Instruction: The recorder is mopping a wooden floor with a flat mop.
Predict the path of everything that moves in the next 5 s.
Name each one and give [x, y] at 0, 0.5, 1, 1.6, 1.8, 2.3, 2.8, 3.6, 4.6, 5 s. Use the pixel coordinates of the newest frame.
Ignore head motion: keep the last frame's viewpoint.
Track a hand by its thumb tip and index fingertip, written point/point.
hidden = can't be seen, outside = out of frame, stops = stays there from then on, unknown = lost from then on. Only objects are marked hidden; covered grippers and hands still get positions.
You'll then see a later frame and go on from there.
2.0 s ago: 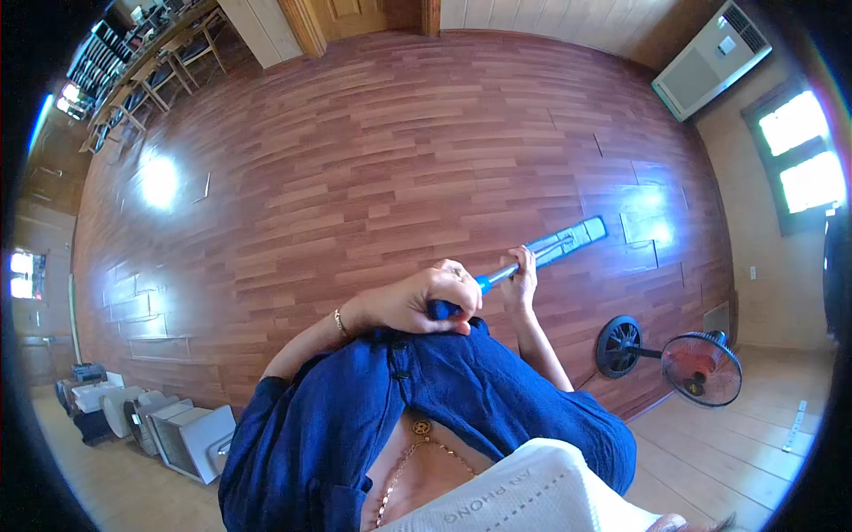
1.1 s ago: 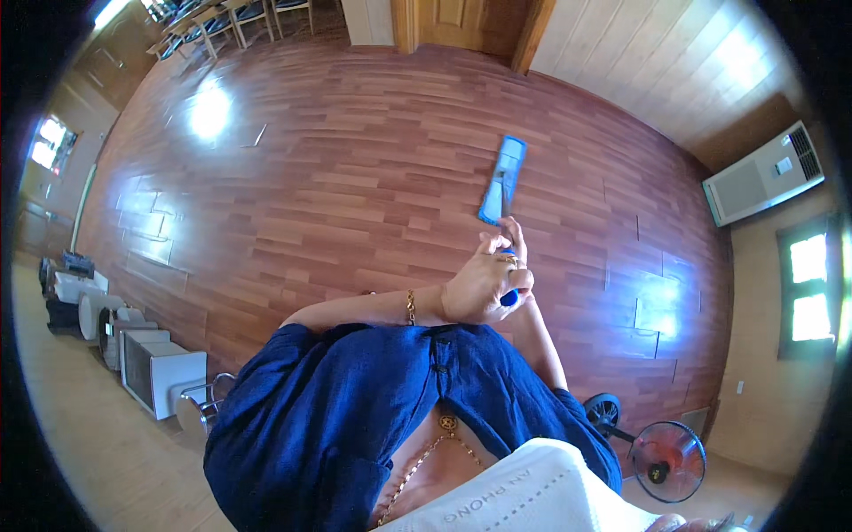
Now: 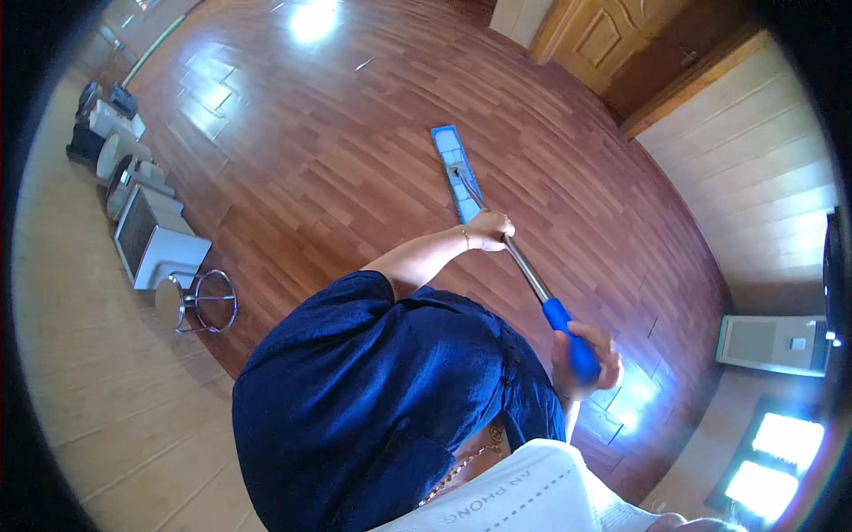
blue flat mop with metal handle: [507, 241] [438, 256] [353, 300] [422, 270] [469, 268] [528, 312] [496, 223] [348, 195] [375, 192] [456, 171]
left hand: [511, 247]/[497, 239] [438, 256]/[433, 255] [367, 294]/[357, 301] [425, 275]/[421, 273] [467, 274]/[460, 270] [520, 322]/[519, 315] [496, 237]/[492, 232] [361, 207]/[353, 207] [397, 208]/[384, 214] [457, 207]/[448, 200]
right hand: [556, 335]/[617, 356] [568, 352]/[595, 319] [487, 311]/[472, 279] [624, 360]/[603, 315] [623, 419]/[616, 381] [578, 495]/[590, 486] [553, 338]/[555, 338] [417, 240]/[413, 227] [511, 221]/[496, 213] [593, 237]/[569, 232]

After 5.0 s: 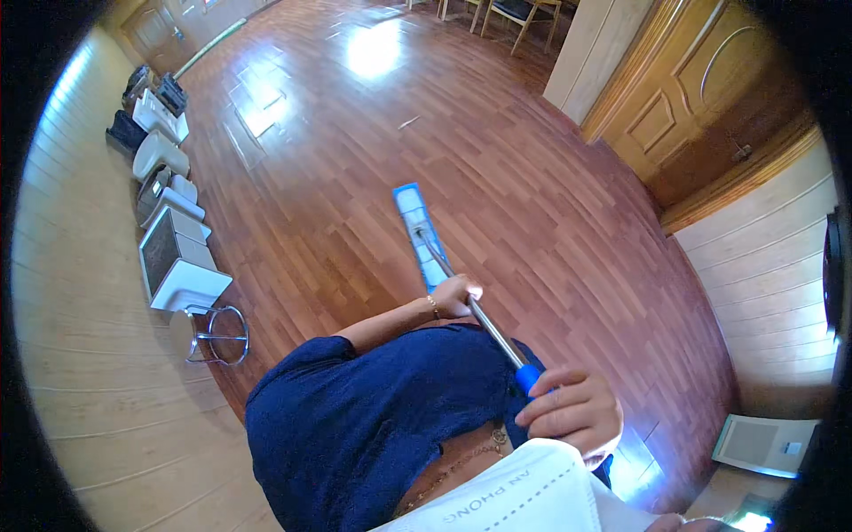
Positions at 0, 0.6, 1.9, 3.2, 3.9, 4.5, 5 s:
blue flat mop with metal handle: [471, 302] [475, 213] [439, 162] [532, 233] [597, 358] [605, 358] [635, 281]
left hand: [475, 309]/[467, 302] [474, 228]/[478, 201] [400, 188]/[399, 182] [493, 198]/[493, 190] [587, 318]/[590, 326] [612, 331]/[601, 324] [640, 263]/[630, 257]
right hand: [550, 473]/[539, 447] [491, 296]/[511, 285] [380, 213]/[384, 203] [509, 244]/[517, 244] [574, 353]/[574, 365] [589, 359]/[590, 365] [613, 293]/[616, 287]

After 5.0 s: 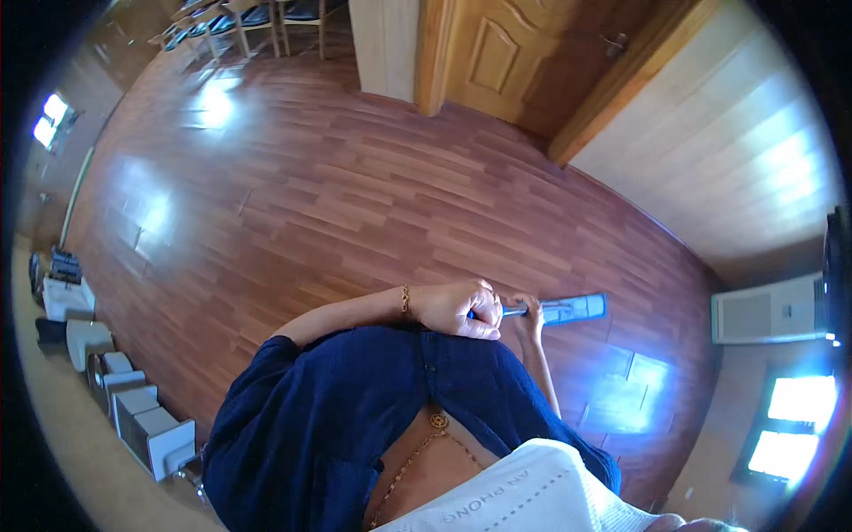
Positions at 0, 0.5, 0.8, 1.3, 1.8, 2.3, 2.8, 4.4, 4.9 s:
blue flat mop with metal handle: [522, 310] [456, 238] [393, 226] [335, 240] [313, 297] [334, 317] [421, 287] [460, 397] [444, 511]
left hand: [495, 340]/[482, 333] [445, 303]/[425, 310] [425, 296]/[411, 307] [384, 269]/[379, 285] [404, 388]/[373, 407] [332, 486]/[322, 477] [342, 406]/[331, 403] outside outside
right hand: [513, 306]/[513, 300] [438, 236]/[441, 236] [375, 233]/[379, 230] [335, 253]/[319, 245] [309, 314]/[312, 301] [330, 318]/[346, 309] [411, 276]/[428, 280] [421, 365]/[438, 368] [446, 403]/[433, 348]

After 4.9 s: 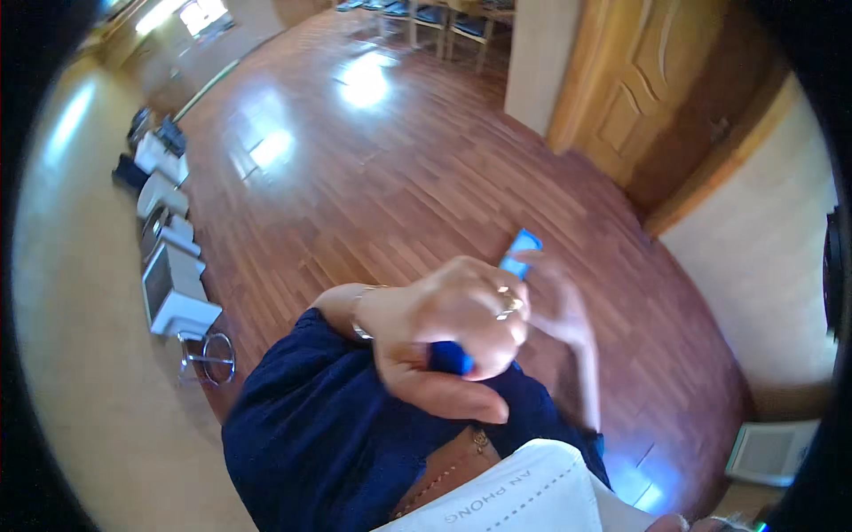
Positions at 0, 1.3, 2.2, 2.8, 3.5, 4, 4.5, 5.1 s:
blue flat mop with metal handle: [511, 266] [535, 322] [542, 342] [448, 239] [356, 283] [380, 295] [484, 315] [491, 316]
left hand: [487, 416]/[460, 378] [585, 413]/[587, 376] [548, 355]/[544, 348] [464, 254]/[459, 249] [377, 279]/[368, 288] [412, 288]/[400, 297] [487, 320]/[483, 311] [499, 333]/[485, 319]
right hand: [505, 319]/[517, 265] outside/[705, 530] [601, 495]/[617, 495] [485, 304]/[496, 299] [407, 298]/[410, 285] [438, 372]/[443, 331] [572, 363]/[630, 367] [668, 388]/[689, 418]

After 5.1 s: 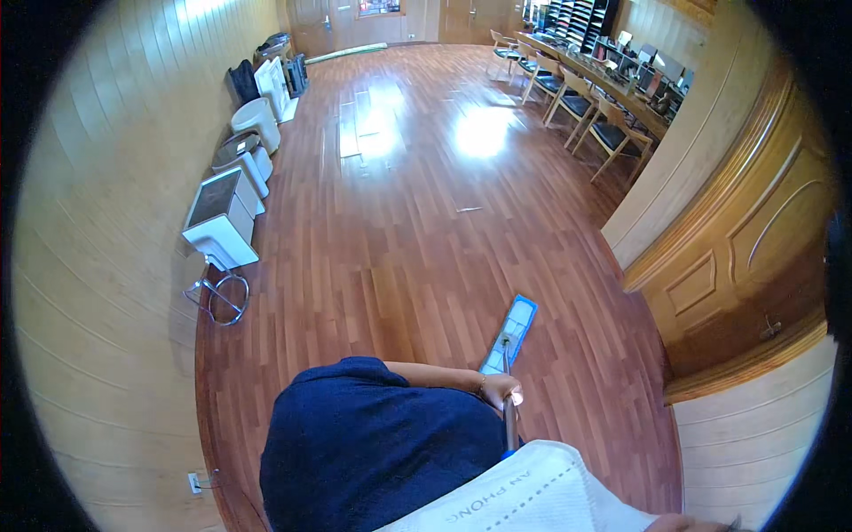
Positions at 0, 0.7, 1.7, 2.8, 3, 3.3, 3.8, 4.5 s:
blue flat mop with metal handle: [510, 402] [506, 398] [504, 396] [501, 398] [502, 397] [507, 395] [494, 384] [492, 384]
left hand: [510, 420]/[503, 402] [511, 418]/[500, 398] [509, 417]/[498, 396] [508, 417]/[496, 397] [509, 417]/[498, 396] [513, 415]/[503, 392] [503, 401]/[491, 381] [500, 402]/[489, 379]
right hand: [693, 498]/[688, 526] outside outside outside outside/[630, 530] [628, 530]/[615, 490] [645, 472]/[514, 451] [667, 475]/[523, 479]

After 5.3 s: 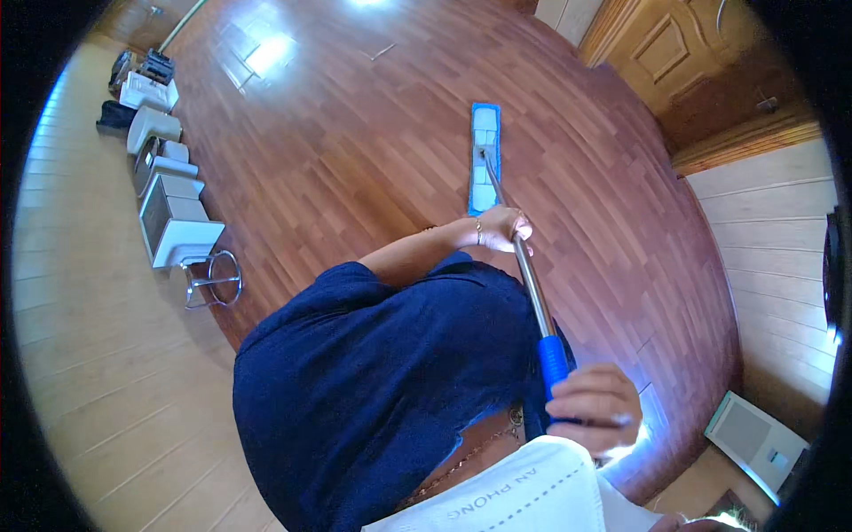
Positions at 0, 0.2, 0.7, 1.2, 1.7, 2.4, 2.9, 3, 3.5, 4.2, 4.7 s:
blue flat mop with metal handle: [519, 242] [534, 248] [508, 238] [373, 206] [294, 280] [301, 344] [313, 293] [332, 278] [423, 296] [430, 300] [500, 309]
left hand: [528, 256]/[509, 238] [542, 260]/[523, 241] [517, 242]/[511, 237] [404, 205]/[392, 200] [336, 258]/[324, 269] [335, 327]/[330, 334] [364, 273]/[354, 279] [386, 261]/[372, 263] [459, 293]/[451, 277] [229, 326]/[242, 330] [374, 315]/[376, 320]
right hand: [549, 465]/[553, 429] [566, 486]/[583, 442] [594, 435]/[602, 407] [394, 304]/[410, 290] [307, 325]/[319, 313] [329, 363]/[332, 355] [344, 429]/[350, 416] [349, 434]/[357, 425] [308, 453]/[338, 445] [382, 301]/[398, 294] [494, 292]/[500, 285]

